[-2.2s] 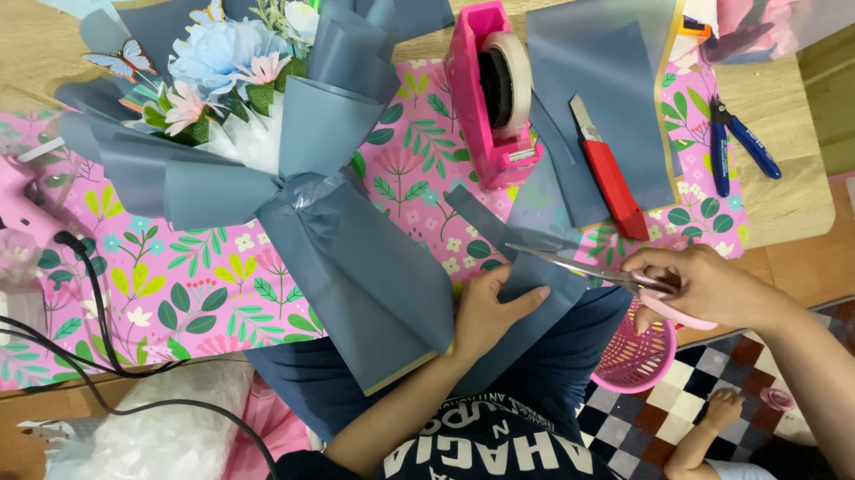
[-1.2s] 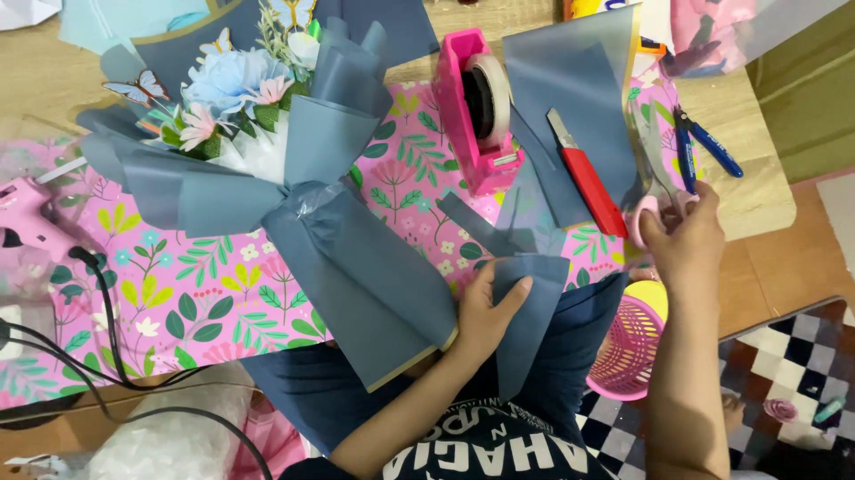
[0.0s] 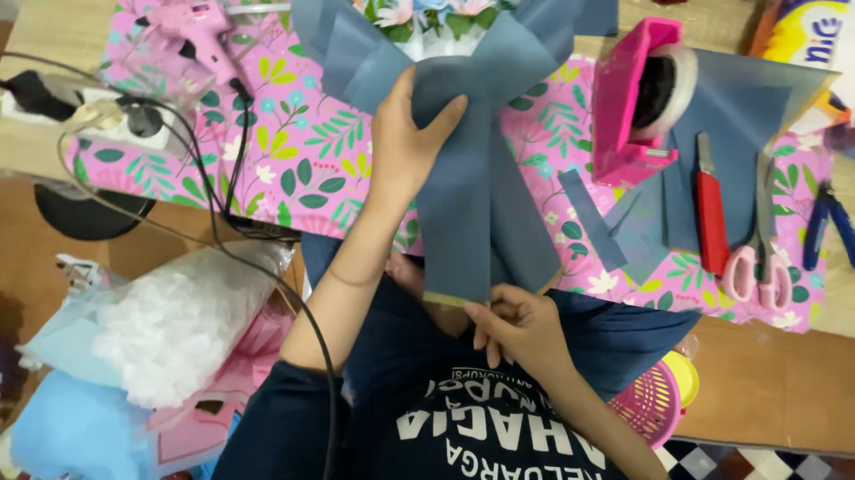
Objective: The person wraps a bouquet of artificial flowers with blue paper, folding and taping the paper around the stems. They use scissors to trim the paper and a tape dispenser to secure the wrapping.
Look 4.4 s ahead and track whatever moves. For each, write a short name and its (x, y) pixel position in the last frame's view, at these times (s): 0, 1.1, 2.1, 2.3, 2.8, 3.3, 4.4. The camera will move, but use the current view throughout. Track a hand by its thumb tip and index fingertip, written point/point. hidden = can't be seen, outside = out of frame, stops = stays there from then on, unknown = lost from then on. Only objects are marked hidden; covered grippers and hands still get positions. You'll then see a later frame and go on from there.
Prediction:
folded blue paper strip with gold edge: (456, 187) (442, 202) (436, 198) (437, 201) (520, 292) (535, 296) (504, 294)
left hand: (463, 95)/(443, 84) (458, 127)/(450, 88) (455, 121)/(439, 102) (449, 125)/(444, 101) (555, 249)/(552, 227) (588, 239)/(588, 219) (584, 242)/(590, 219)
right hand: (468, 305)/(484, 326) (447, 313)/(443, 297) (447, 327)/(437, 308) (451, 350)/(436, 334) (598, 230)/(605, 225) (612, 247)/(614, 241) (583, 252)/(600, 236)

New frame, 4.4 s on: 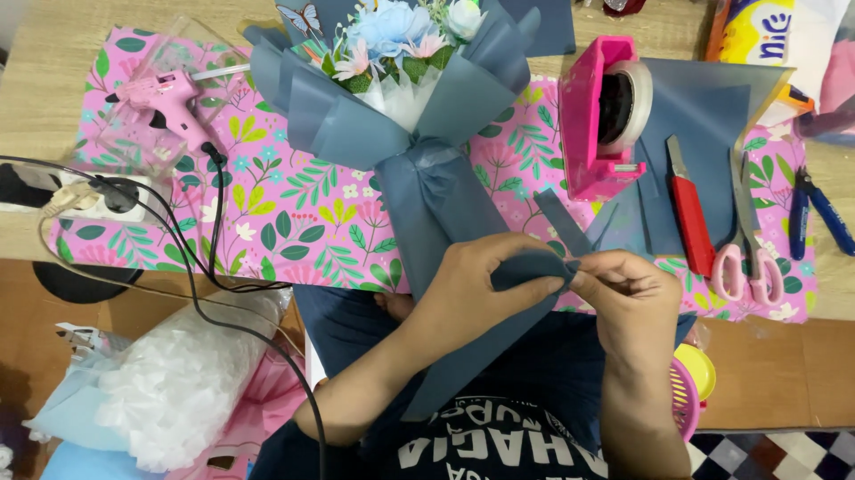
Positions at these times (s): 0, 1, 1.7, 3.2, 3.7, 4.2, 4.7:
folded blue paper strip with gold edge: (490, 333) (495, 311) (486, 316) (442, 324) (437, 311) (416, 276) (406, 275)
left hand: (558, 280)/(561, 255) (523, 286)/(496, 289) (547, 240)/(547, 241) (512, 255)/(515, 245) (427, 225)/(434, 213) (388, 173)/(393, 199) (443, 244)/(409, 172)
right hand: (565, 278)/(579, 261) (597, 258)/(609, 261) (572, 253)/(584, 254) (532, 259)/(537, 242) (456, 208)/(464, 213) (402, 161)/(430, 174) (415, 148)/(432, 157)

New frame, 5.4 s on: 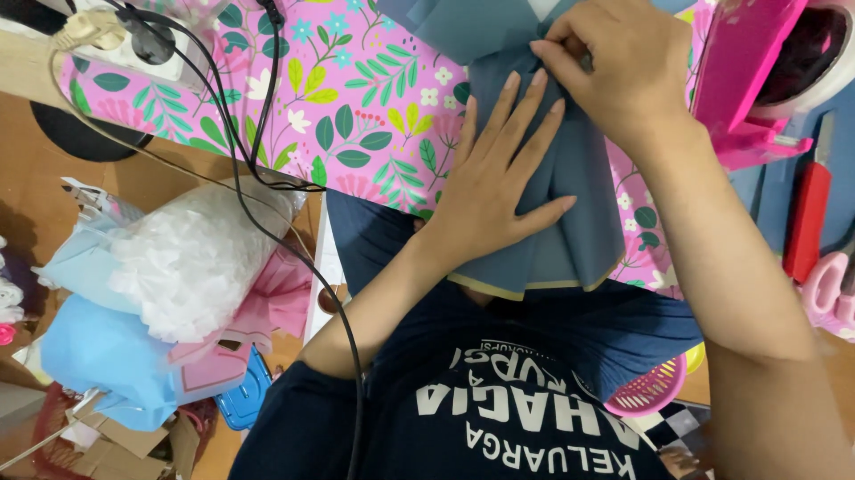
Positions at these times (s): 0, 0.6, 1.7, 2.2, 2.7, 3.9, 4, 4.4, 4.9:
pink-handled scissors: (838, 273) (838, 273) (838, 273) (838, 273) (838, 273) outside outside outside outside
folded blue paper strip with gold edge: (514, 180) (507, 167) (508, 177) (543, 284) (573, 303) (605, 263) (622, 253) (631, 237) (638, 259)
left hand: (576, 195)/(561, 106) (550, 315)/(534, 230) (473, 383)/(473, 275) (599, 212)/(601, 186) (626, 256)/(610, 214) (705, 195)/(712, 169) (721, 184)/(721, 166) (736, 157)/(737, 146) (740, 214)/(739, 196)
right hand: (540, 34)/(563, 52) (534, 44)/(565, 59) (555, 52)/(570, 60) (623, 169)/(637, 163) (632, 247)/(653, 237) (854, 277)/outside (839, 279)/outside outside (765, 243)/(852, 206)

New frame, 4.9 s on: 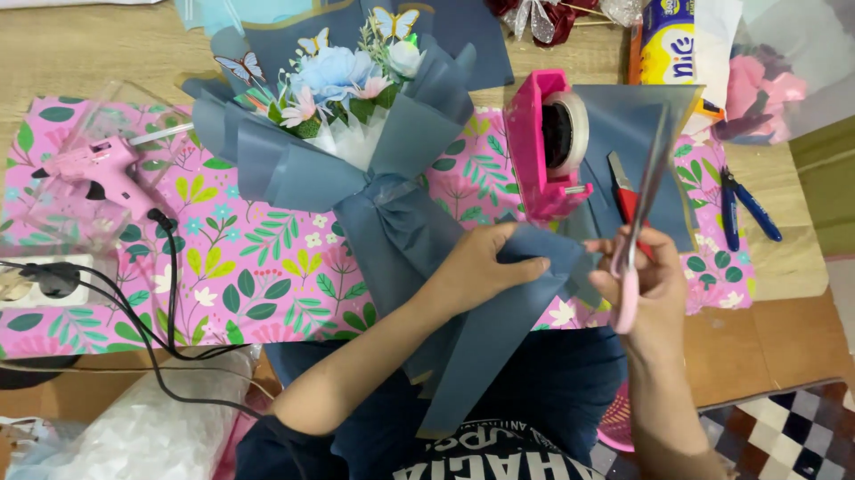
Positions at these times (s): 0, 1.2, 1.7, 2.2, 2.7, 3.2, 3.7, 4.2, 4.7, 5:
pink-handled scissors: (633, 240) (641, 313) (636, 322) (633, 321) (632, 323) (632, 320) (627, 321) (623, 323) (617, 318) (615, 318)
folded blue paper strip with gold edge: (497, 324) (470, 328) (466, 334) (461, 338) (459, 339) (458, 337) (459, 338) (464, 348) stops
left hand: (545, 267)/(544, 252) (531, 261)/(525, 271) (532, 269)/(532, 273) (530, 269)/(504, 286) (531, 269)/(506, 288) (530, 270)/(499, 287) (531, 274)/(501, 290) (544, 286)/(509, 295) (541, 285)/(505, 296) (542, 286)/(526, 296)
right hand: (587, 275)/(627, 230) (653, 351)/(626, 332) (637, 357)/(623, 336) (632, 360)/(626, 339) (632, 363)/(632, 345) (630, 362)/(630, 342) (628, 364)/(625, 346) (618, 361)/(618, 342) (613, 358)/(621, 339) (611, 357)/(620, 341)

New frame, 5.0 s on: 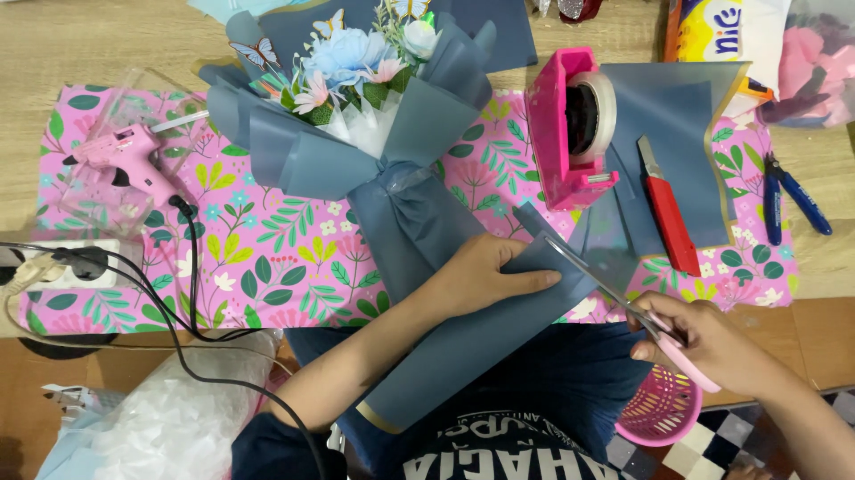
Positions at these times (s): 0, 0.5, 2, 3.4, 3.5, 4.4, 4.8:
pink-handled scissors: (636, 313) (628, 312) (617, 292) (764, 239) (753, 238) (725, 234) (725, 234)
folded blue paper strip with gold edge: (470, 340) (476, 342) (438, 305) (498, 299) (496, 292) (344, 303) (381, 301)
left hand: (556, 280)/(539, 290) (562, 287)/(507, 283) (468, 201)/(468, 202) (512, 202)/(516, 195) (500, 193)/(505, 177) (341, 204)/(338, 190) (376, 208)/(372, 194)
right hand: (629, 354)/(640, 338) (622, 353)/(624, 332) (628, 318)/(594, 309) (750, 259)/(779, 243) (735, 250)/(767, 242) (555, 280)/(551, 269) (476, 206)/(472, 202)

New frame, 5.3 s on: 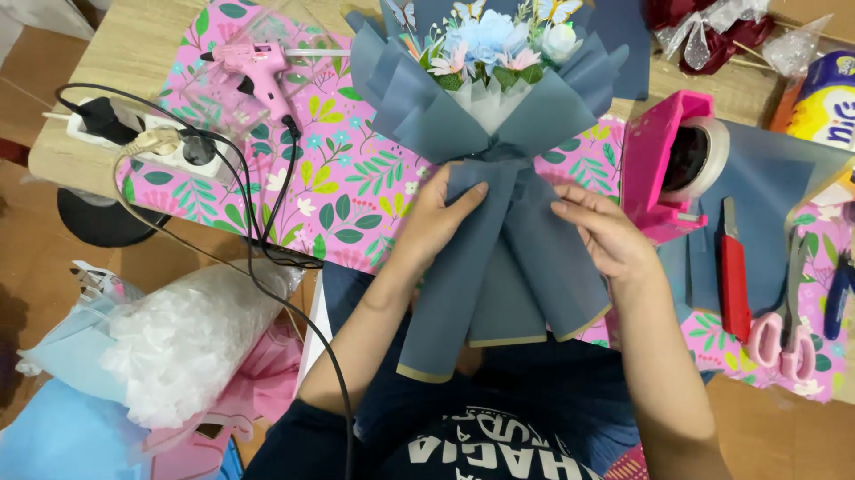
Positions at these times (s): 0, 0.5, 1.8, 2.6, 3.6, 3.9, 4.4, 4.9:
folded blue paper strip with gold edge: (454, 271) (455, 271) (471, 266) (470, 260) (479, 299) (503, 353) (546, 367) (566, 368)
left hand: (483, 185)/(482, 173) (485, 184)/(483, 173) (482, 181)/(498, 165) (492, 172)/(494, 150) (520, 258)/(517, 224) (553, 313)/(555, 283) (593, 313)/(592, 295) (632, 341)/(639, 320)
right hand: (563, 205)/(553, 192) (547, 202)/(534, 179) (461, 358)/(459, 343) (463, 368)/(456, 353) (558, 260)/(561, 231) (579, 302)/(586, 295) (612, 312)/(624, 310) (622, 331)/(636, 327)

